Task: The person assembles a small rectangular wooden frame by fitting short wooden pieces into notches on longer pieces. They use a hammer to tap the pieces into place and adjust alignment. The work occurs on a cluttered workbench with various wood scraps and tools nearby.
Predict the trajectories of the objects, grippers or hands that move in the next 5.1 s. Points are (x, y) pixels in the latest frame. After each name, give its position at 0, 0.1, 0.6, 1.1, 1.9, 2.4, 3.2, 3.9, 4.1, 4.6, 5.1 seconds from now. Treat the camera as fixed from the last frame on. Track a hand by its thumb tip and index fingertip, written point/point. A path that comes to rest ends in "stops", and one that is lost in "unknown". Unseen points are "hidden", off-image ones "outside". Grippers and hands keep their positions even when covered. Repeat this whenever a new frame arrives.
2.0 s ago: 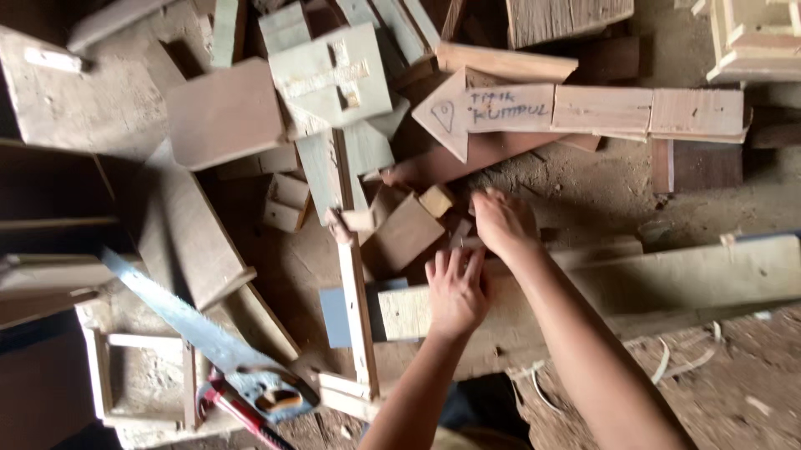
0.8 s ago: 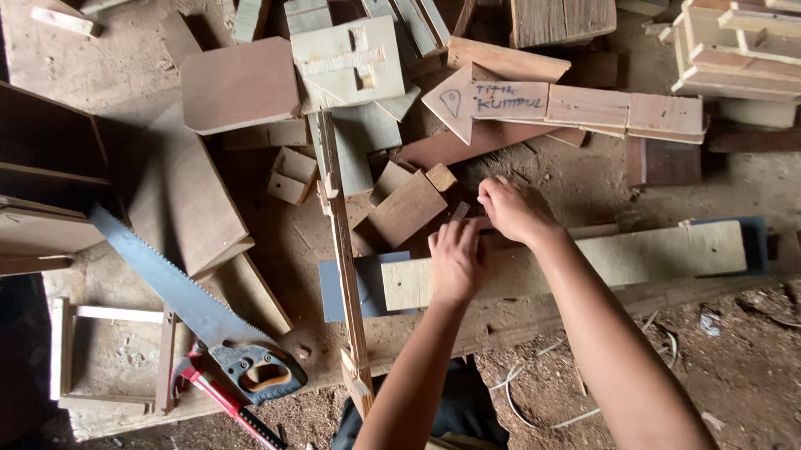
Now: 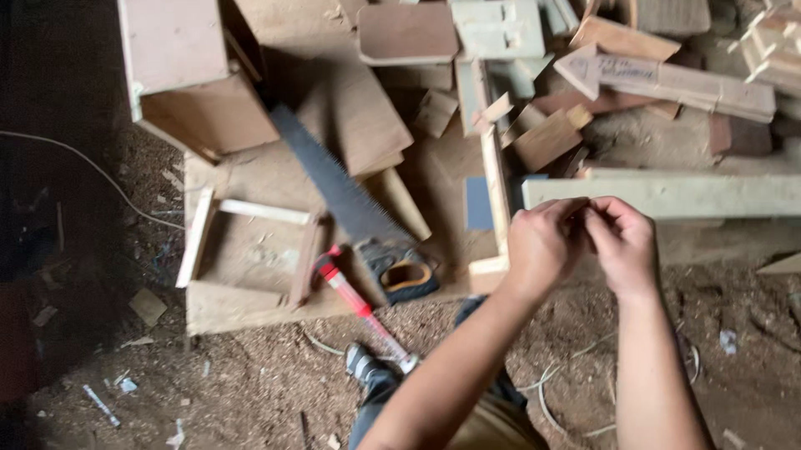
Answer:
red claw hammer: (354, 301) (354, 301) (395, 259) (403, 275) (306, 230) (297, 230) (310, 198) (324, 208) (323, 207) (319, 209) (303, 209)
small rectangular wooden frame: (253, 252) (253, 252) (253, 252) (253, 252) (253, 252) (253, 252) (271, 184) (290, 187) (292, 184) (284, 186) (276, 187)
left hand: (578, 223)/(581, 202) (501, 268)/(508, 248) (350, 295)/(350, 289) (267, 263)/(264, 258) (283, 248)/(290, 240) (276, 247)/(281, 243) (225, 230)/(222, 222) (250, 239)/(253, 233) (247, 233)/(253, 229) (237, 236)/(239, 229) (237, 237)/(237, 230)
right hand: (584, 216)/(579, 212) (516, 255)/(512, 251) (413, 306)/(415, 284) (419, 309)/(426, 285) (313, 269)/(328, 253) (307, 268)/(317, 251) (276, 247)/(288, 233) (284, 254)/(310, 236) (282, 250)/(309, 232) (281, 250)/(304, 235) (275, 245)/(299, 237)

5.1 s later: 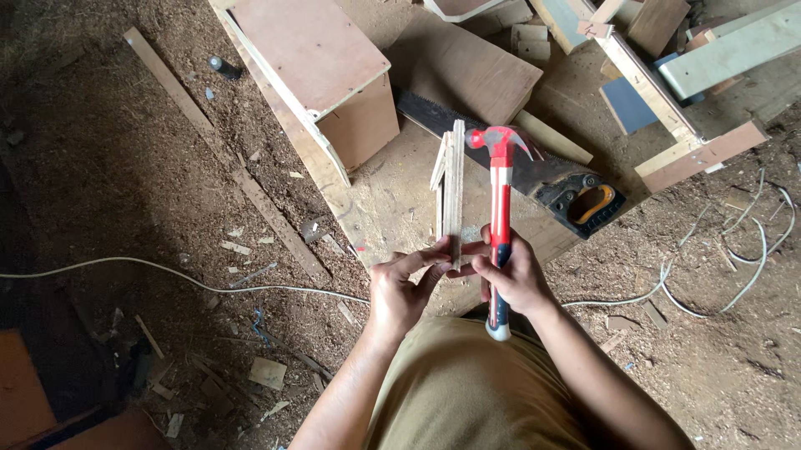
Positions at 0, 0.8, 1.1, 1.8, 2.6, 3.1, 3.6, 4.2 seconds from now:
red claw hammer: (501, 205) (486, 211) (486, 211) (486, 208) (485, 209) (488, 209) (516, 266) (505, 327)
left hand: (444, 266)/(445, 257) (423, 266)/(435, 256) (435, 266)/(435, 258) (448, 272)/(452, 260) (453, 273)/(454, 260) (461, 276)/(460, 264) (448, 276)/(437, 263) (440, 292)/(417, 282)
right hand: (472, 260)/(484, 243) (456, 268)/(472, 242) (459, 269)/(473, 241) (460, 270)/(475, 241) (464, 268)/(476, 238) (470, 269)/(474, 239) (547, 308)/(540, 281) (554, 376)/(550, 332)

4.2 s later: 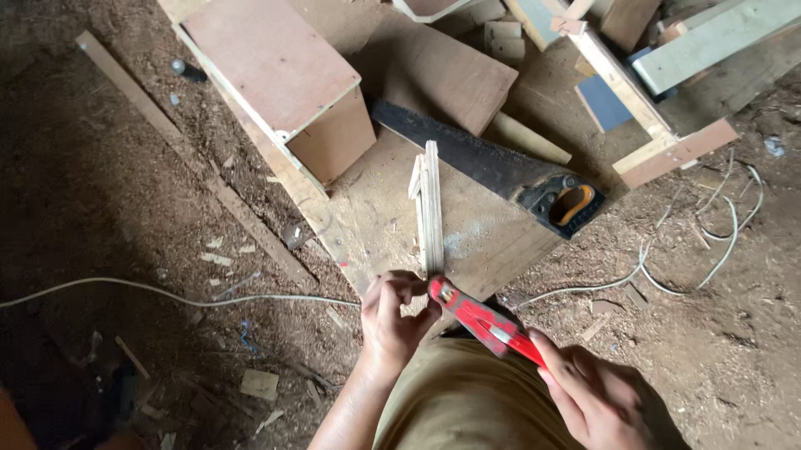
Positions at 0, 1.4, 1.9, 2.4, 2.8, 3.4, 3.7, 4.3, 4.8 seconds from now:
red claw hammer: (498, 334) (478, 227) (437, 222) (385, 222) (387, 209) stops
small rectangular wooden frame: (429, 212) (423, 219) (412, 227) (439, 239) (439, 230) stops
left hand: (431, 302)/(408, 295) (453, 280)/(426, 255) (390, 264)/(379, 240) (396, 268)/(379, 236) (389, 260)/(377, 232) (389, 257)/(378, 231) (389, 260)/(378, 230) (387, 261)/(377, 231) (389, 262)/(371, 229)
right hand: (549, 379)/(543, 337) (500, 265)/(497, 235) (464, 258)/(455, 231) (410, 253)/(406, 218) (417, 244)/(413, 209) stops

